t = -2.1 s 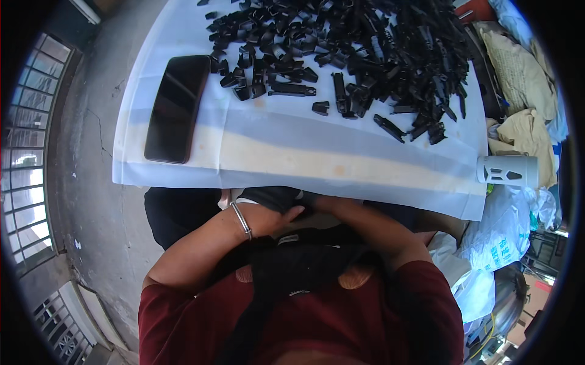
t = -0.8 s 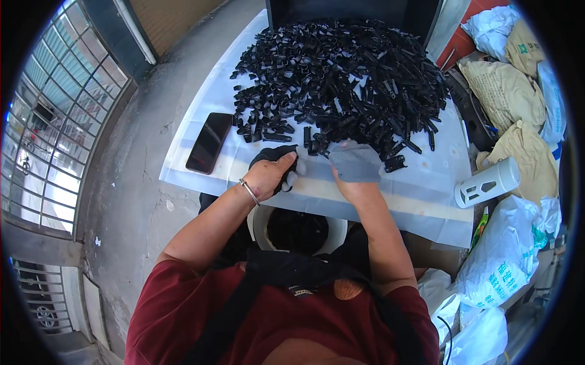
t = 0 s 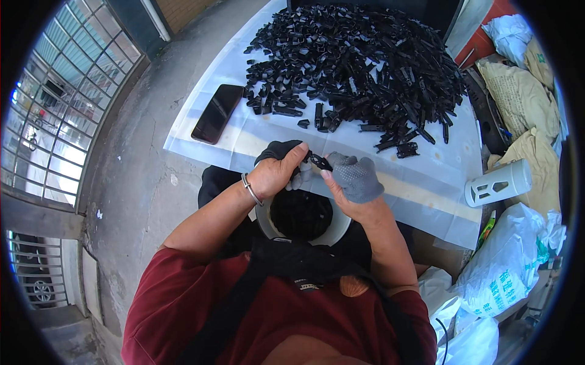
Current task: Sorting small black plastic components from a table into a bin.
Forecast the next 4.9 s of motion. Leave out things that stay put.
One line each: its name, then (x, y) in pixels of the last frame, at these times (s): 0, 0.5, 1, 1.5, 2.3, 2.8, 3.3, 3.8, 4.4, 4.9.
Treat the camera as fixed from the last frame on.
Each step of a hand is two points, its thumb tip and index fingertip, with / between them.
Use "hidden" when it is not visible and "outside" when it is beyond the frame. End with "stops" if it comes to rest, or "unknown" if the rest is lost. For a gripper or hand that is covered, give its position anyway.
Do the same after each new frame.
small black plastic cap: (303, 123) (303, 123) hidden hidden (307, 159) (305, 158) (303, 158) hidden hidden hidden
long black plastic clip: (371, 128) (371, 128) (362, 134) (353, 141) (327, 155) (307, 167) (314, 164) (313, 171) hidden hidden
left hand: (303, 139)/(306, 164) (309, 158)/(306, 172) (307, 124)/(304, 117) (302, 139)/(299, 128) (306, 158)/(305, 154) (307, 164)/(311, 163) (301, 149)/(303, 171) (305, 156)/(302, 167) (315, 135)/(313, 125) (314, 133)/(317, 122)
right hand: (325, 173)/(329, 162) (309, 183)/(315, 178) (364, 153)/(368, 146) (358, 151)/(360, 142) (335, 168)/(339, 155) (311, 177)/(312, 161) (323, 176)/(326, 165) (313, 184)/(317, 178) (372, 139)/(381, 142) (362, 152)/(368, 146)

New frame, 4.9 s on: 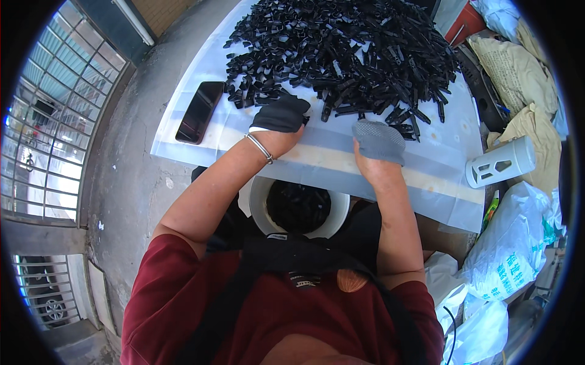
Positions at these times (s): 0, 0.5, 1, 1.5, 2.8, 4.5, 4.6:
long black plastic clip: hidden (346, 132) (297, 168) (295, 159) (290, 170) hidden hidden
left hand: (301, 123)/(304, 111) (281, 116)/(276, 107) (298, 164)/(304, 157) (279, 142)/(288, 165) (282, 148)/(287, 165) (290, 151)/(284, 134) (291, 157)/(284, 138)
right hand: (354, 138)/(360, 131) (352, 137)/(359, 129) (305, 177)/(302, 160) (308, 169)/(309, 156) (299, 180)/(310, 173) (361, 134)/(367, 127) (358, 135)/(364, 127)

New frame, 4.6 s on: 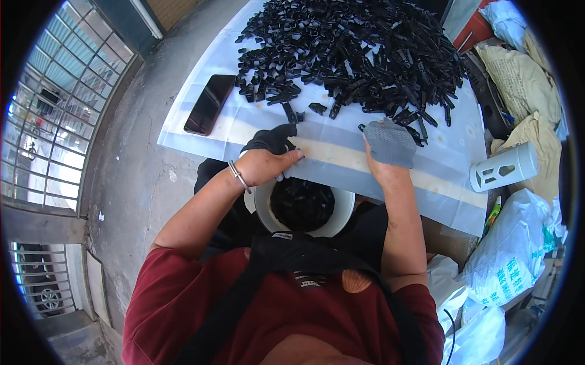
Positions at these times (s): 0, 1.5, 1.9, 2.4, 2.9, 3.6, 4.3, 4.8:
long black plastic clip: hidden hidden (331, 125) (299, 160) (300, 159) hidden hidden hidden
long black plastic clip: (290, 112) (290, 112) (290, 112) (290, 112) (290, 112) (289, 127) (302, 141) (313, 144)
left hand: (299, 152)/(293, 133) (295, 118)/(295, 109) (298, 132)/(303, 113) (287, 146)/(301, 159) (291, 147)/(292, 161) (263, 113)/(265, 105) (282, 140)/(282, 128) (289, 147)/(293, 133)
right hand: (366, 133)/(372, 127) (342, 120)/(335, 107) (334, 138)/(334, 125) (301, 170)/(302, 151) (303, 174)/(305, 166) (305, 129)/(303, 124) (296, 150)/(303, 130) (298, 150)/(302, 138)

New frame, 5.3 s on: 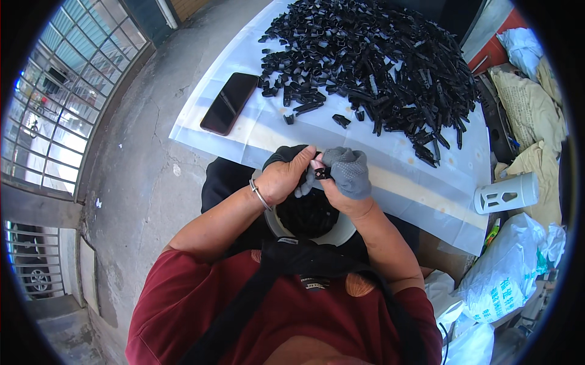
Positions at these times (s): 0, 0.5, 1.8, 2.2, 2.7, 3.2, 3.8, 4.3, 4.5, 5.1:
long black plastic clip: (322, 172) (314, 162) hidden hidden hidden hidden hidden hidden hidden hidden
long black plastic clip: (308, 107) (308, 107) (308, 107) (321, 123) (338, 146) (316, 183) (312, 172) hidden hidden hidden
small black plastic cap: (289, 119) (289, 119) (289, 119) (289, 119) (289, 119) (289, 119) (289, 119) (289, 119) (295, 125) (314, 145)
left hand: (310, 144)/(318, 161) (304, 144)/(302, 164) (280, 159)/(289, 169) (277, 145)/(287, 147) (300, 166)/(308, 147) (316, 180)/(324, 165) (306, 155)/(303, 172) (292, 132)/(279, 128) (291, 125)/(288, 121) (309, 142)/(310, 125)
right hand: (318, 166)/(323, 157) (323, 174)/(328, 166) (324, 149)/(326, 137) (315, 119)/(316, 111) (348, 158)/(352, 143) (314, 195)/(316, 173) (322, 183)/(325, 171) (327, 153)/(324, 142) (298, 97)/(293, 90) (354, 135)/(354, 123)

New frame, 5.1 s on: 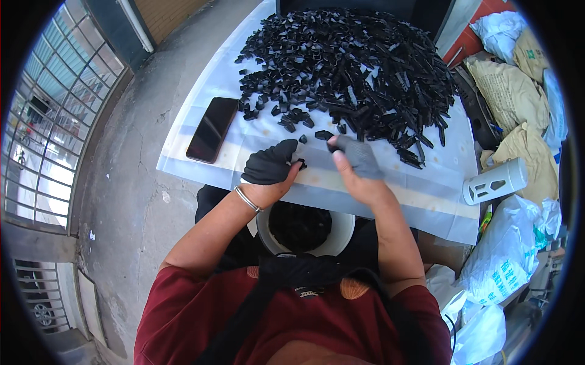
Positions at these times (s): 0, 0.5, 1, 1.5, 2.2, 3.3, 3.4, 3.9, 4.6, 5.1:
small black plastic cap: (301, 164) (315, 171) (332, 179) hidden hidden hidden hidden hidden hidden hidden
long black plastic clip: (333, 146) (345, 179) (341, 185) (328, 197) hidden hidden hidden hidden hidden hidden
long black plastic clip: hidden hidden hidden hidden (361, 157) (351, 178) (346, 180) hidden hidden hidden
small black plastic cap: (303, 139) (303, 139) (303, 139) (303, 139) hidden (336, 170) (337, 171) hidden hidden hidden
long black plastic clip: hidden hidden hidden hidden (378, 142) (378, 142) (378, 142) (378, 142) (357, 146) (346, 184)
left hand: (296, 161)/(295, 144) (330, 178)/(330, 174) (329, 170)/(326, 187) (323, 178)/(314, 185) (293, 145)/(298, 139) (333, 158)/(331, 175) (333, 157)/(331, 174) (335, 174)/(329, 185) (311, 137)/(311, 127) (337, 186)/(335, 175)
right hand: (339, 151)/(338, 138) (333, 192)/(338, 177) (350, 197)/(353, 185) (340, 201)/(341, 191) (365, 166)/(367, 159) (352, 189)/(357, 175) (353, 191)/(356, 181) (337, 197)/(336, 193) (368, 151)/(369, 144) (335, 195)/(340, 178)

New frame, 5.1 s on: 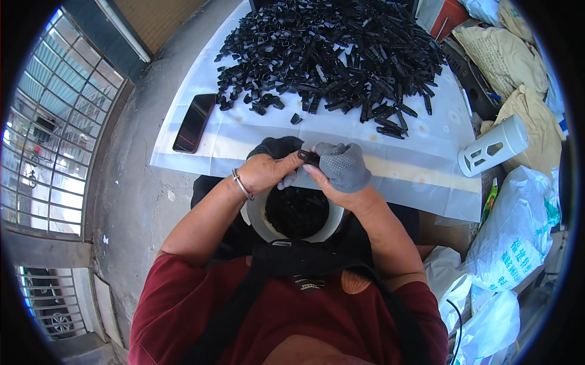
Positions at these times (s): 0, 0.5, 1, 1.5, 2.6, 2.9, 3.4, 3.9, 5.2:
long black plastic clip: hidden hidden hidden (345, 133) (308, 161) (310, 160) (304, 170) hidden hidden
long black plastic clip: hidden hidden hidden hidden (348, 126) (348, 126) (348, 126) hidden (312, 176)
left hand: (307, 164)/(308, 154) (301, 140)/(301, 160) (296, 156)/(280, 158) (294, 125)/(294, 116) (303, 155)/(313, 154) (293, 143)/(299, 163) (301, 158)/(299, 166) (275, 118)/(277, 106) (310, 180)/(318, 154)
right hand: (305, 172)/(310, 155) (323, 170)/(326, 161) (360, 148)/(366, 139) (354, 143)/(358, 133) (306, 170)/(311, 154) (318, 172)/(322, 160) (305, 183)/(307, 168) (339, 128)/(342, 117) (328, 174)/(326, 157)

